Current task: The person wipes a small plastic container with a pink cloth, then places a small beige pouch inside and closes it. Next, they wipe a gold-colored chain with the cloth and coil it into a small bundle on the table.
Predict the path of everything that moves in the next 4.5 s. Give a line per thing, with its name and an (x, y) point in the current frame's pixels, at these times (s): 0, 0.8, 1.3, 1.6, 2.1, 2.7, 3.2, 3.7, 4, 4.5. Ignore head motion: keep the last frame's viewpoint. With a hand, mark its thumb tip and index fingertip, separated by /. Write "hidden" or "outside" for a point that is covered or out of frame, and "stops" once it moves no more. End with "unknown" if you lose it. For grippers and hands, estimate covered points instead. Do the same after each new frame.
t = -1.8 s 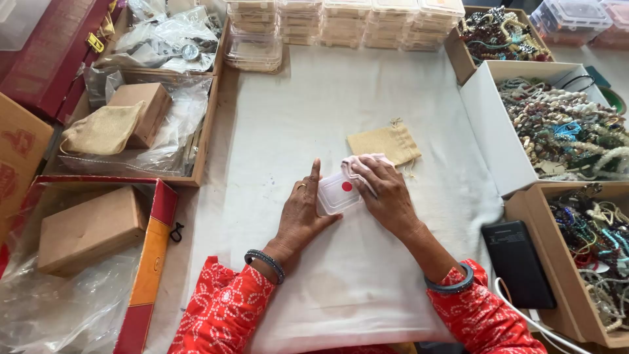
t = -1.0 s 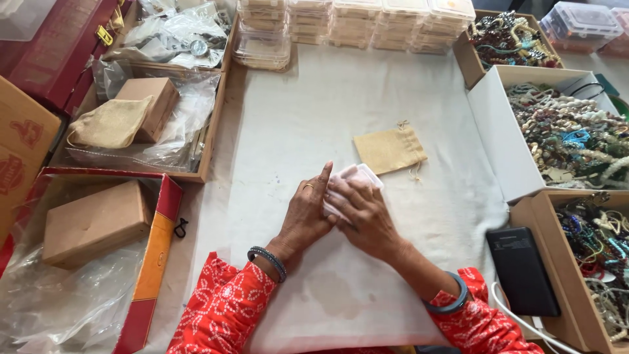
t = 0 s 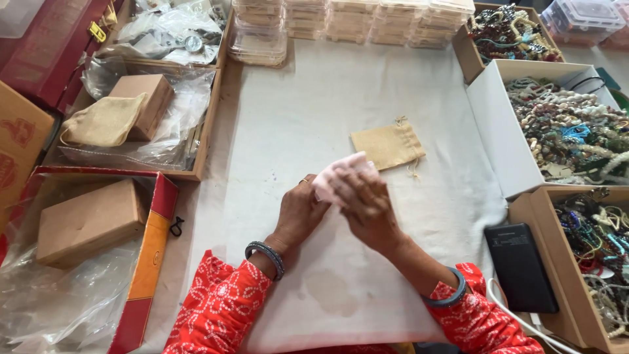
pink cloth: (339, 175) (380, 157) (335, 180) (358, 174) (338, 201) (354, 181) (348, 190) (381, 168) (359, 183) (350, 188)
left hand: (337, 197)/(327, 186) (326, 182)/(304, 150) (340, 206)/(327, 166) (342, 203)/(320, 159) (335, 191)/(325, 166) (333, 204)/(332, 179) (331, 210)/(332, 179) (331, 198)/(323, 175) (331, 202)/(322, 170) (332, 200)/(323, 167)
right hand: (339, 201)/(330, 182) (379, 171)/(380, 156) (340, 203)/(329, 187) (364, 189)/(364, 172) (335, 223)/(327, 212) (340, 211)/(334, 195) (326, 213)/(349, 173) (374, 172)/(378, 159) (357, 191)/(361, 166) (358, 194)/(349, 177)

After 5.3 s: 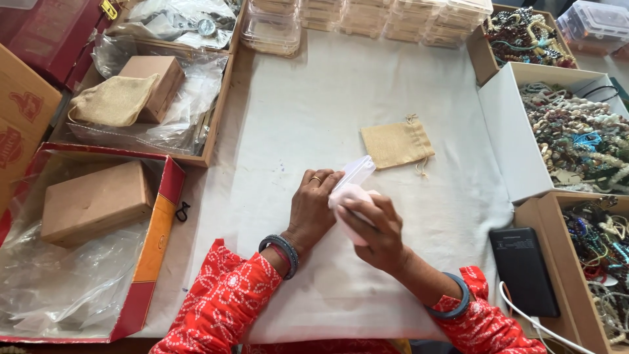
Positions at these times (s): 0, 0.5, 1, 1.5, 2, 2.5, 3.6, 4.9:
small clear plastic container with red sticker: (354, 177) (348, 185) (341, 182) (352, 187) (350, 183) (351, 191) (352, 175) (345, 189)
pink cloth: (352, 207) (391, 172) (362, 186) (375, 172) (367, 183) (367, 167) (380, 173) (372, 176)
left hand: (340, 198)/(340, 171) (333, 196)/(342, 173) (340, 209)/(322, 145) (348, 214)/(343, 153) (351, 206)/(334, 148) (357, 210)/(354, 161) (349, 207)/(329, 143) (347, 198)/(346, 173)
right hand: (351, 222)/(338, 209) (390, 172)/(386, 166) (362, 197)/(356, 178) (368, 185)/(371, 168) (368, 192)/(366, 172) (364, 187)/(353, 168) (379, 178)/(371, 164) (356, 197)/(354, 180)

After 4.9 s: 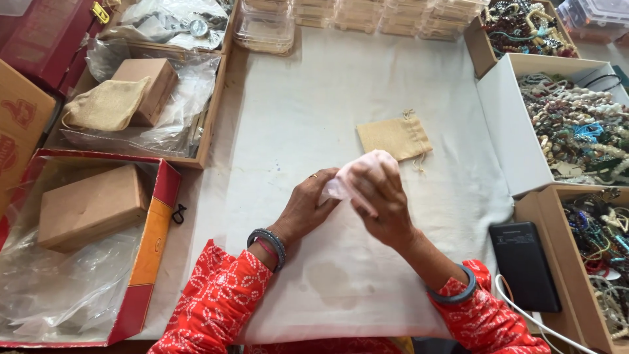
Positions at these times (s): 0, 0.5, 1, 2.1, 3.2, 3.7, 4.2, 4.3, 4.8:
small clear plastic container with red sticker: (340, 187) (336, 176) (340, 181) (347, 188) (328, 167) (361, 164) (348, 205) (348, 195) (336, 180)
pink cloth: (365, 173) (357, 185) (372, 195) (466, 175) (466, 175) (466, 175) (466, 175) (466, 175) (456, 167)
left hand: (342, 196)/(340, 171) (329, 178)/(336, 164) (324, 191)/(347, 159) (371, 213)/(323, 149) (342, 183)/(296, 146) (336, 197)/(321, 143) (328, 177)/(348, 180) (321, 172)/(341, 172) (304, 160)/(328, 155)
right hand: (351, 194)/(348, 178) (355, 186)/(352, 169) (370, 179)/(354, 179) (344, 206)/(361, 177) (348, 194)/(356, 170) (396, 162)/(392, 155) (383, 174)/(378, 161) (408, 159)/(412, 137) (463, 179)/(459, 158)

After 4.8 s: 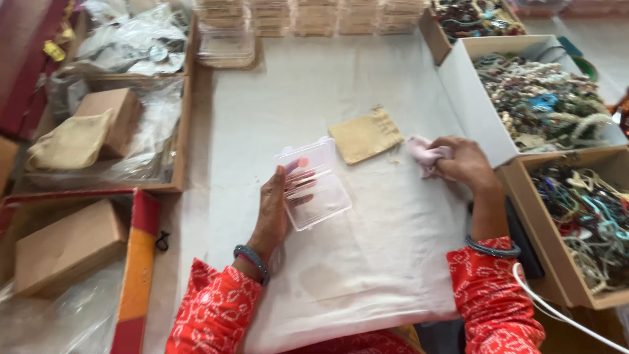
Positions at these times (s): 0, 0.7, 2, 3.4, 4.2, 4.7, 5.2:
small clear plastic container with red sticker: (313, 184) (316, 183) (319, 187) (304, 188) (311, 182) (319, 185) (326, 189)
pink cloth: (429, 155) (311, 198) (322, 205) (310, 210) (322, 201) (331, 197) (330, 194)
left hand: (278, 169)/(302, 161) (297, 182)/(314, 161) (296, 184)/(307, 161) (293, 184)/(297, 162) (297, 189)/(306, 166) (315, 193)/(317, 169) (319, 199)/(322, 172)
right hand: (436, 167)/(430, 147) (322, 206)/(310, 194) (332, 204)/(319, 189) (313, 225)/(296, 216) (325, 205)/(316, 177) (331, 199)/(327, 194) (330, 215)/(326, 215)

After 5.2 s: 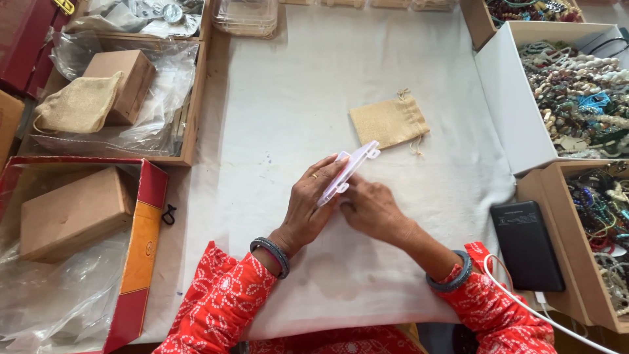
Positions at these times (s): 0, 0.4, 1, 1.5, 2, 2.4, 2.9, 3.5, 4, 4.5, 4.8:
small clear plastic container with red sticker: (347, 176) (331, 168) (338, 171) (336, 168) (339, 168) (347, 172) (340, 167) (359, 180) (332, 161) (335, 165) (344, 173)
pink cloth: (348, 180) (347, 178) (351, 179) (339, 184) (350, 173) (343, 207) (350, 189) (343, 199) (337, 208) (342, 197) (339, 202)
left hand: (339, 187)/(344, 157) (317, 171)/(331, 151) (329, 175)/(339, 153) (328, 177)/(337, 151) (331, 178)/(338, 151) (336, 185)/(342, 151) (330, 176)/(340, 153) (347, 189)/(357, 160) (318, 161)/(331, 147) (321, 171)/(336, 151) (335, 180)/(346, 160)
right hand: (347, 202)/(342, 201) (351, 187)/(341, 168) (356, 177)/(344, 163) (336, 193)/(333, 164) (347, 175)/(345, 160) (338, 214)/(336, 203) (344, 190)/(340, 168) (354, 195)/(356, 187) (335, 214)/(318, 194) (337, 201)/(333, 191) (347, 214)/(332, 204)

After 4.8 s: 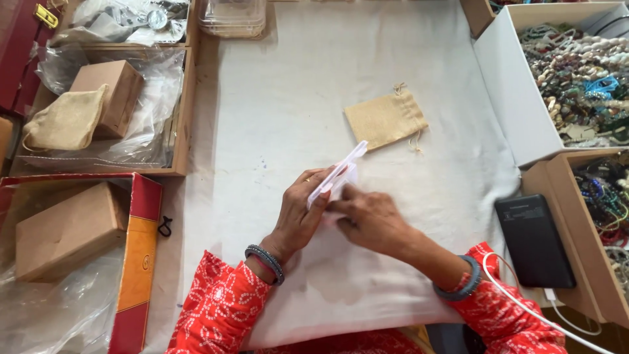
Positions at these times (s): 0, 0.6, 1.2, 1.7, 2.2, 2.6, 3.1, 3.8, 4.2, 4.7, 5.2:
small clear plastic container with red sticker: (337, 179) (334, 181) (334, 176) (333, 178) (338, 184) (339, 182) (301, 166) (320, 163) (313, 155) (308, 159) (327, 163)
pink cloth: (335, 207) (333, 227) (338, 188) (349, 195) (328, 225) (386, 178) (458, 118) (491, 143) stops
small beige drawstring pouch: (385, 120) (385, 120) (385, 120) (385, 120) (385, 120) (385, 120) (385, 120) (385, 120) (395, 121) (431, 127) (372, 155)
left hand: (328, 188)/(339, 166) (325, 181)/(327, 159) (327, 181)/(337, 163) (325, 184)/(333, 160) (329, 191)/(338, 165) (331, 191)/(336, 163) (287, 157)/(284, 144) (303, 167)/(266, 132) (291, 159)/(245, 129) (324, 186)/(327, 165) (350, 203)/(333, 168)
right hand: (343, 219)/(328, 209) (338, 229)/(325, 215) (341, 190)/(341, 167) (351, 182)/(339, 169) (337, 231)/(325, 223) (345, 223)/(329, 199) (455, 126)/(463, 118) (412, 130)/(432, 105) (420, 127)/(425, 118) (455, 119)/(474, 108) (396, 151)/(398, 124)

